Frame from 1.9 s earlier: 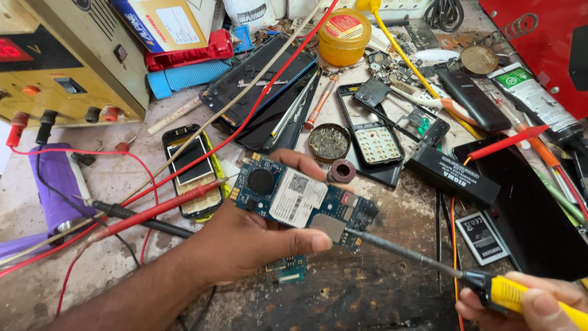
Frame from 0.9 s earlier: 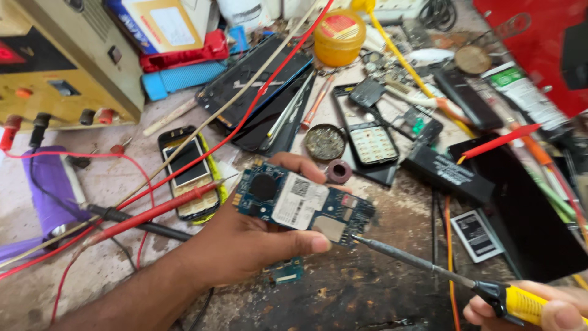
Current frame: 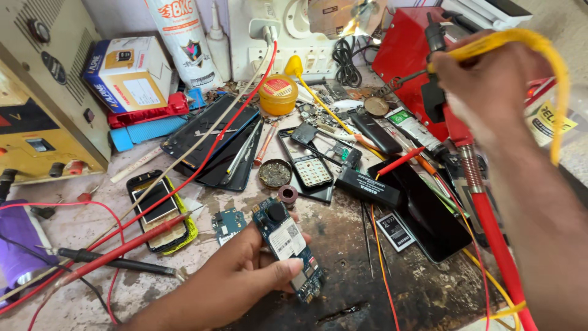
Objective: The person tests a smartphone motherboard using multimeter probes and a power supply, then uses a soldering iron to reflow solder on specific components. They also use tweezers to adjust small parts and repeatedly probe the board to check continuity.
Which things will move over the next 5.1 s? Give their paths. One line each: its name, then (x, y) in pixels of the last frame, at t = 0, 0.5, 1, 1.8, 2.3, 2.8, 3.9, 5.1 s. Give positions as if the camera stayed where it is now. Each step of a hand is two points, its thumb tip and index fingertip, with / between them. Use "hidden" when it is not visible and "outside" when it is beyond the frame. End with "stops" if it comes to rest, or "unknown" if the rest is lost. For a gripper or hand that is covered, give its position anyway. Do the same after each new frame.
blue phone motherboard with white label: (288, 246) (300, 254) (307, 265) (303, 271) stops
yellow soldering iron: (448, 59) (409, 91) stops
short red test probe: (401, 161) (401, 161) (401, 164) (374, 141) (373, 166) (379, 173) (255, 287) (247, 294)
orange test probe with LED: (424, 164) hidden hidden (399, 143) (389, 135) (400, 141) (404, 297) (385, 281)
black Sigma battery: (369, 188) (369, 188) (369, 188) (388, 200) (355, 138) (349, 145) (324, 149) (324, 149)
left hand: (298, 263)/(298, 236) (306, 261)/(292, 206) (307, 274)/(294, 210) (371, 197)/(378, 189) (348, 166)/(357, 135) (346, 157)/(362, 115) (282, 305)/(281, 291) (274, 308)/(271, 287)
right hand: (438, 59)/(450, 63) (406, 157)/(397, 132) (426, 168)/(426, 159) (405, 171)/(375, 144) (366, 163)/(379, 133) (379, 169)/(390, 126) (369, 302)/(357, 283) (359, 300)/(360, 286)

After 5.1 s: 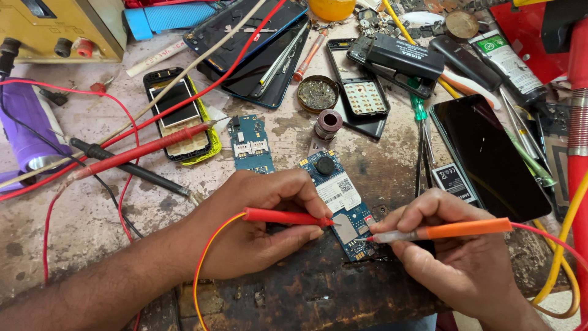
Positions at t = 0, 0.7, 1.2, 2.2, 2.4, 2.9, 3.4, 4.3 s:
short red test probe: (287, 217) (287, 217) (287, 219) (300, 233) stops
orange test probe with LED: (441, 231) (439, 231) (442, 228) (438, 228) (438, 228) (439, 228) (439, 229) (454, 227)
left hand: (316, 238)/(316, 215) (316, 238)/(315, 217) (317, 239)/(316, 218) (331, 255)/(324, 237) (331, 253)/(326, 235) (331, 254)/(322, 235) (329, 256)/(319, 239) (333, 251)/(325, 234)
right hand: (405, 245)/(411, 231) (400, 245)/(406, 229) (401, 237)/(410, 224) (395, 236)/(401, 227) (397, 236)/(403, 226) (397, 237)/(403, 225) (398, 237)/(403, 228) (408, 233)/(417, 221)

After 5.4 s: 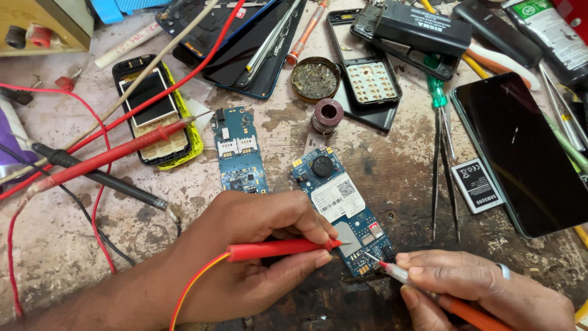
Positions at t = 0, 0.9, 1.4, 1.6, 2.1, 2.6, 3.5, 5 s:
short red test probe: (281, 248) (268, 245) (266, 246) (263, 246) (264, 247) (263, 251) outside (516, 167)
orange test probe with LED: (446, 300) (442, 295) (437, 295) (441, 294) (441, 295) (438, 293) outside (522, 129)
left hand: (325, 263)/(314, 243) (319, 263)/(308, 243) (317, 263)/(307, 243) (316, 264)/(306, 241) (315, 262)/(305, 243) (316, 266)/(305, 245) (369, 247)/(375, 214) (334, 255)/(335, 185)
right hand: (416, 288)/(413, 266) (430, 281)/(418, 250) (417, 284)/(401, 258) (420, 289)/(414, 266) (420, 283)/(417, 264) (418, 280)/(418, 264) (544, 270)/(526, 200) (527, 66)/outside

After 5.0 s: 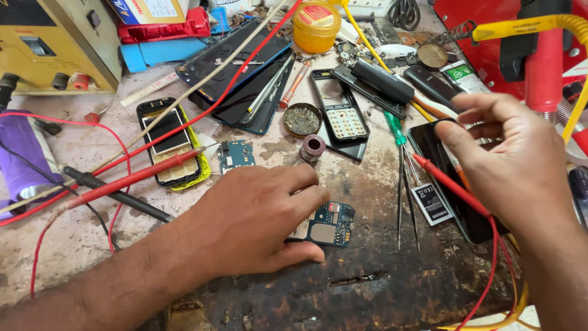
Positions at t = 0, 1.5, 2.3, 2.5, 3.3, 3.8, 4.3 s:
blue phone motherboard with white label: (317, 222) (320, 231) (314, 229) (316, 236) (324, 243) (330, 201) (326, 214)
short red test probe: (450, 184) (429, 188) stops
orange test probe with LED: (454, 158) (439, 172) stops
long metal tweezers: (406, 202) (417, 197) (428, 256) (429, 256) (418, 273) (464, 242) (397, 248)
left hand: (318, 258)/(317, 201) (313, 261)/(325, 212) (309, 259)/(323, 209) (314, 264)/(327, 212) (323, 282)/(315, 231) (337, 227)/(329, 201) (336, 215)/(334, 173)
right hand: (457, 114)/(506, 82) (424, 210)/(427, 178) (388, 249)/(419, 227) (392, 254)/(423, 234) (368, 261)/(384, 251) (441, 231)/(453, 215) (356, 230)/(375, 218)

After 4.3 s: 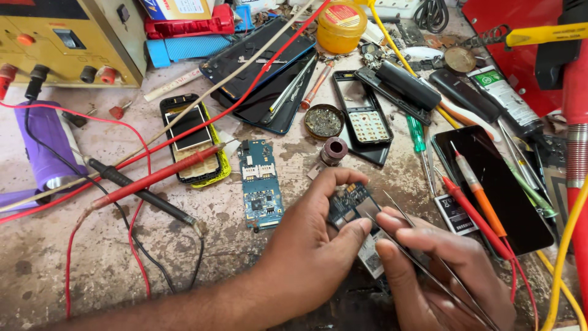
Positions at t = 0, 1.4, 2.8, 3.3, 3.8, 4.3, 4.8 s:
long metal tweezers: (436, 267) (408, 247) (404, 246) (401, 250) (399, 251) stops
left hand: (369, 226)/(367, 181) (368, 222)/(382, 194) (369, 220)/(381, 196) (370, 220)/(379, 200) stops
right hand: (390, 243)/(412, 233) (382, 234)/(397, 233) (373, 239)/(384, 229) (371, 239)/(381, 237) (369, 245)/(376, 240) (368, 245)/(373, 240) (369, 245)/(372, 243)

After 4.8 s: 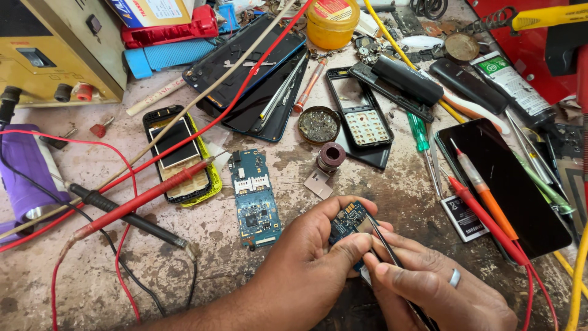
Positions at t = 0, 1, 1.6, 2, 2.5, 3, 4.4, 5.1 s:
right hand: (371, 266)/(374, 266) (376, 263)/(388, 253) (374, 264)/(386, 254) (373, 257)/(384, 251) (376, 277)/(377, 258) (374, 262)/(383, 258) (376, 287)/(369, 262) (384, 263)/(396, 252)

